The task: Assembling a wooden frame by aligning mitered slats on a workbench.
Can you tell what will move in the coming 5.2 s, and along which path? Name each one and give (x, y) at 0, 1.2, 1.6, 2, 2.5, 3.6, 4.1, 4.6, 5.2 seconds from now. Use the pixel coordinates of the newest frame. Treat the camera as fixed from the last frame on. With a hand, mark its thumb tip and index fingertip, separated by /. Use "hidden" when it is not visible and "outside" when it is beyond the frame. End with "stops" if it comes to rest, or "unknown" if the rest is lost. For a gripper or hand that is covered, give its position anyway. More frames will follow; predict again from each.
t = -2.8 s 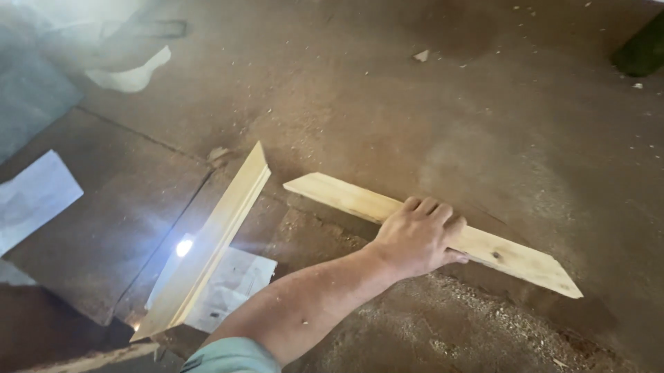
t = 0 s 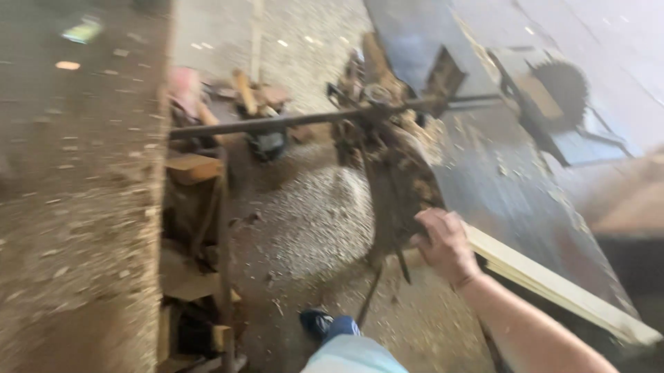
mitered pine slat with dark end knot: (545, 274) hidden (179, 335) outside outside outside outside outside outside
mitered grooved pine slat: (539, 287) hidden (190, 341) outside outside outside stops

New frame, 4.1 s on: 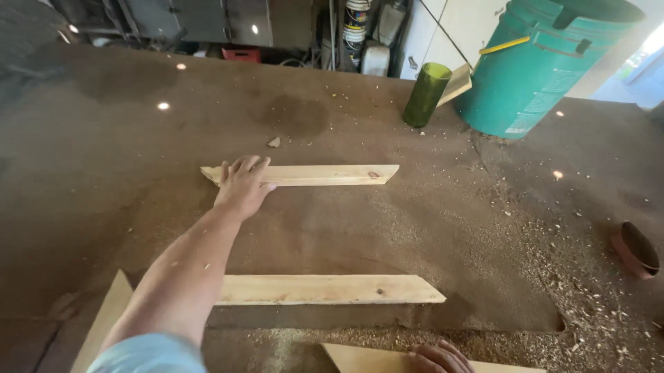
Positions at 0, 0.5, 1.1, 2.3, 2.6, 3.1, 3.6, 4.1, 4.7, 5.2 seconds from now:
mitered grooved pine slat: (102, 329) (102, 329) (102, 329) (129, 338) (156, 277) (186, 231) (203, 212) (213, 207) (232, 198) (238, 197)
left hand: (273, 185)/(268, 158) outside/(308, 341) outside outside (109, 344)/(105, 325) (153, 279)/(143, 258) (174, 255)/(166, 234) (188, 251)/(177, 231) (182, 253)/(169, 226) (181, 256)/(175, 218)
right hand: (416, 365)/(406, 349) outside/(411, 352) outside/(414, 357) outside/(402, 351) outside/(403, 346) outside/(403, 347) outside/(404, 347) outside/(407, 345) (324, 326)/(334, 293) (265, 311)/(273, 271)

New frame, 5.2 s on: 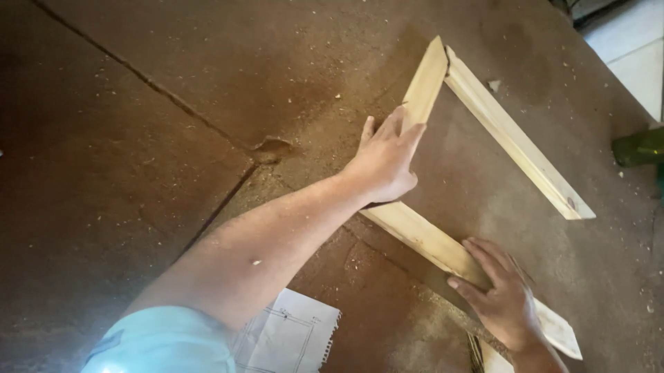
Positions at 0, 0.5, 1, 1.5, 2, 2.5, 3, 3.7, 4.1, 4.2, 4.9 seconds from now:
mitered pine slat with small knots: (467, 265) (471, 270) (474, 273) (473, 274) (473, 273) (474, 271) (473, 270) (476, 270) (473, 273) (475, 272) (482, 278)
mitered grooved pine slat: (412, 118) (423, 122) (429, 126) (428, 124) (425, 124) (422, 126) (425, 125) (421, 123) (418, 123) (419, 124) (429, 132)
left hand: (407, 176)/(422, 128) (414, 185)/(428, 134) (415, 185)/(431, 136) (412, 183)/(433, 132) (411, 180)/(429, 132) (415, 175)/(425, 132) (421, 162)/(423, 125) (411, 156)/(412, 131) (413, 164)/(407, 146) (413, 166)/(406, 146) (425, 180)/(412, 148)
right hand: (451, 281)/(464, 242) (454, 285)/(466, 244) (456, 284)/(469, 248) (455, 282)/(466, 242) (453, 282)/(465, 241) (451, 281)/(464, 241) (452, 281)/(465, 242) (436, 267)/(448, 224) (391, 233)/(403, 198) (391, 235)/(404, 202) (391, 237)/(408, 205)

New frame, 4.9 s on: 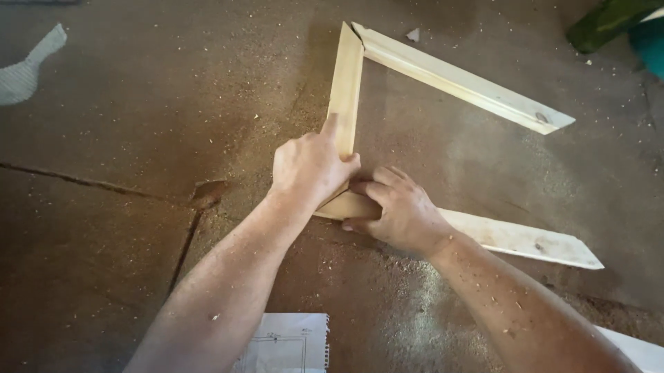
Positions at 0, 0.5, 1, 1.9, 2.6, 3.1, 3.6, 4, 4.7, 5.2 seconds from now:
mitered pine slat with small knots: (459, 228) (464, 230) (460, 230) (461, 230) (458, 232) (457, 233) (458, 228) (458, 232) (446, 234) (445, 232)
left hand: (356, 160)/(336, 134) (361, 159)/(340, 126) (357, 160)/(338, 128) (357, 159)/(337, 129) (353, 159)/(335, 131) (352, 159)/(334, 125) (353, 156)/(331, 124) (354, 158)/(332, 126) (347, 168)/(330, 131) (337, 162)/(334, 137)
right hand: (344, 226)/(351, 190) (341, 226)/(348, 189) (339, 228)/(350, 191) (343, 226)/(350, 192) (343, 224)/(353, 191) (327, 223)/(355, 191) (327, 222)/(357, 188) (321, 225)/(356, 191) (320, 225)/(348, 186) (329, 218)/(341, 185)

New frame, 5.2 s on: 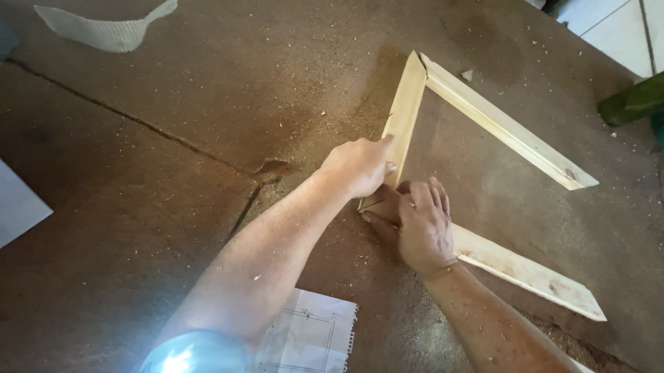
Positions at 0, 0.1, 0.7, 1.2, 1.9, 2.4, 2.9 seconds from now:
right hand: (371, 218)/(389, 191) (372, 219)/(386, 200) (362, 214)/(366, 200) (362, 211)/(366, 202) (363, 214)/(370, 202) (384, 227)/(396, 201) (385, 228)/(397, 206)

